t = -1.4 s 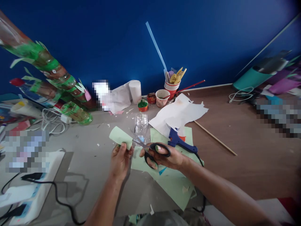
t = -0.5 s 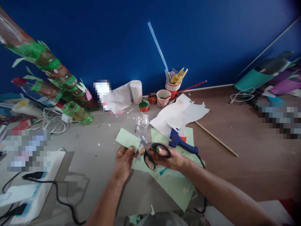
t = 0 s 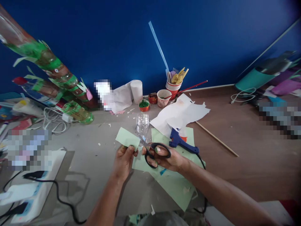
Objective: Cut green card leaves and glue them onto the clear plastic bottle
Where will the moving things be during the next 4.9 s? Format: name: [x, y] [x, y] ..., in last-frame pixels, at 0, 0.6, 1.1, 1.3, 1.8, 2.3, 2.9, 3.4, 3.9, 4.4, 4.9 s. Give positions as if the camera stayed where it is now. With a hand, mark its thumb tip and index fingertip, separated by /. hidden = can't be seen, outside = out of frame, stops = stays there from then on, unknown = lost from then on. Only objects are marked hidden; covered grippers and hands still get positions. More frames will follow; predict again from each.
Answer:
black-handled scissors: [149, 149] [148, 150] [151, 149] [150, 150] [151, 148] [151, 147] [150, 146] [150, 146] [154, 140] [145, 151] [146, 151]
green card leaf piece: [128, 139] [127, 138] [128, 138] [127, 138] [132, 140] [132, 140] [133, 140] [133, 141] [135, 142] [118, 137] [127, 136]
left hand: [133, 146]/[134, 148] [132, 145]/[132, 147] [132, 146]/[133, 147] [133, 146]/[133, 147] [136, 149]/[137, 151] [137, 150]/[139, 151] [138, 150]/[139, 150] [138, 150]/[139, 151] [138, 150]/[139, 149] [128, 144]/[126, 144] [131, 145]/[130, 150]
right hand: [157, 149]/[145, 155] [155, 153]/[145, 157] [156, 151]/[147, 156] [156, 151]/[147, 156] [158, 149]/[146, 155] [157, 145]/[146, 153] [156, 144]/[149, 152] [155, 143]/[149, 151] [160, 139]/[151, 146] [150, 154]/[147, 149] [153, 154]/[147, 146]

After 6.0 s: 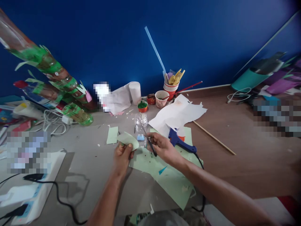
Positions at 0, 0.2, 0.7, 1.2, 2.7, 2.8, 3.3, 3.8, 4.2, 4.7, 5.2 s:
black-handled scissors: [149, 140] [151, 135] [150, 147] [147, 148] [152, 137] [152, 137] [151, 138] [154, 135] [150, 139] [155, 133] [150, 139]
green card leaf piece: [128, 140] [136, 141] [141, 148] [136, 147] [142, 146] [141, 146] [141, 146] [144, 148] [145, 151] [143, 149] [141, 148]
left hand: [132, 143]/[131, 145] [137, 147]/[134, 144] [142, 151]/[141, 147] [132, 150]/[139, 147] [140, 150]/[139, 152] [140, 149]/[139, 152] [141, 148]/[139, 153] [142, 150]/[140, 155] [144, 152]/[142, 157] [138, 149]/[136, 155] [138, 148]/[135, 153]
right hand: [147, 146]/[144, 137] [148, 143]/[148, 132] [149, 152]/[144, 137] [151, 149]/[142, 142] [150, 143]/[150, 134] [150, 143]/[150, 134] [149, 144]/[149, 134] [149, 143]/[150, 132] [149, 145]/[148, 135] [150, 140]/[152, 131] [148, 147]/[147, 137]

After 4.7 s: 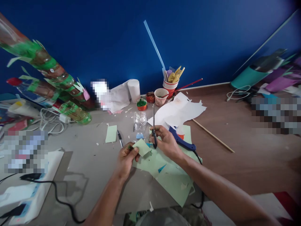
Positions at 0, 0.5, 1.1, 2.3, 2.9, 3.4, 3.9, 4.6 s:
black-handled scissors: [154, 132] [149, 137] [149, 137] [149, 139] [149, 139] [151, 136] [148, 140] [148, 139]
left hand: [137, 147]/[135, 154] [137, 146]/[135, 152] [139, 146]/[137, 152] [140, 148]/[139, 155] [140, 147]/[138, 154] [144, 150]/[145, 154] [140, 147]/[139, 152] [142, 148]/[142, 151]
right hand: [150, 138]/[151, 130] [147, 145]/[146, 136] [147, 145]/[146, 134] [149, 145]/[146, 136] [148, 144]/[146, 135] [149, 142]/[148, 132] [147, 146]/[145, 135] [150, 145]/[146, 136]

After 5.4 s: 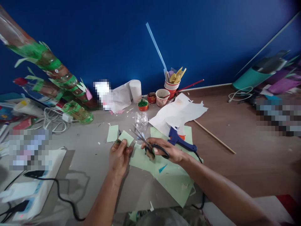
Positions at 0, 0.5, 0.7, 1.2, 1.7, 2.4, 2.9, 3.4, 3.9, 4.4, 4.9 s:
black-handled scissors: [148, 145] [143, 151] [143, 150] [145, 149] [145, 149] [145, 147] [144, 148] [144, 148] [150, 138] stops
green card leaf piece: [126, 138] [118, 137] [118, 137] [119, 138] [122, 138] [130, 140] [129, 139] [128, 140] [126, 139] [133, 140] [137, 142]
left hand: [127, 139]/[124, 143] [120, 138]/[118, 144] [120, 138]/[118, 145] [120, 139]/[119, 144] [123, 139]/[122, 143] [131, 142]/[130, 144] [129, 142]/[129, 143] [128, 141]/[128, 142] [127, 140]/[126, 143] [132, 142]/[134, 154] [139, 144]/[134, 136]
right hand: [153, 151]/[144, 148] [152, 156]/[142, 159] [151, 155]/[142, 159] [153, 152]/[143, 158] [153, 149]/[143, 157] [152, 147]/[143, 154] [150, 148]/[141, 153] [149, 150]/[141, 154] [153, 145]/[148, 144] [152, 139]/[148, 139] [148, 143]/[147, 139]

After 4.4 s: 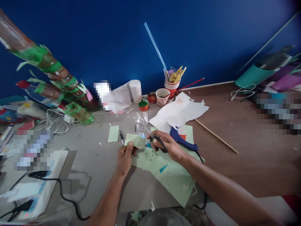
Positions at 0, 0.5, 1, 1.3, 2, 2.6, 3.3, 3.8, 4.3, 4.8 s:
black-handled scissors: [151, 136] [152, 137] [148, 146] [143, 148] stops
left hand: [132, 142]/[134, 154] [139, 144]/[134, 136] [131, 141]/[128, 141] [130, 141]/[128, 147] [132, 141]/[131, 146] [133, 142]/[132, 147] stops
right hand: [152, 139]/[149, 139] [148, 143]/[147, 140] [145, 151]/[144, 145] [143, 158]/[142, 146] [141, 161]/[141, 149] [141, 160]/[141, 149] [144, 157]/[142, 149] [142, 160]/[141, 150] [143, 157]/[142, 149] [145, 157]/[142, 149]

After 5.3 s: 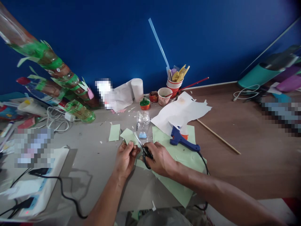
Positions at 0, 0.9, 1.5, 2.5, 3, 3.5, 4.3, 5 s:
black-handled scissors: [143, 149] [141, 153] [140, 157] [141, 157] [141, 157] [141, 156] [143, 153] [145, 150]
green card leaf piece: [132, 141] [122, 137] [119, 138] [120, 138] [122, 138] [120, 139] [124, 139] [132, 141]
left hand: [134, 141]/[132, 147] [126, 138]/[124, 144] [119, 136]/[119, 140] [118, 137]/[118, 136] [122, 138]/[118, 140] [121, 138]/[118, 139] [128, 139]/[125, 140] [137, 143]/[135, 144]
right hand: [147, 156]/[144, 149] [144, 160]/[142, 152] [141, 166]/[141, 158] [142, 166]/[141, 161] [142, 165]/[142, 161] [143, 165]/[142, 160] [143, 162]/[142, 155] [145, 158]/[143, 152]

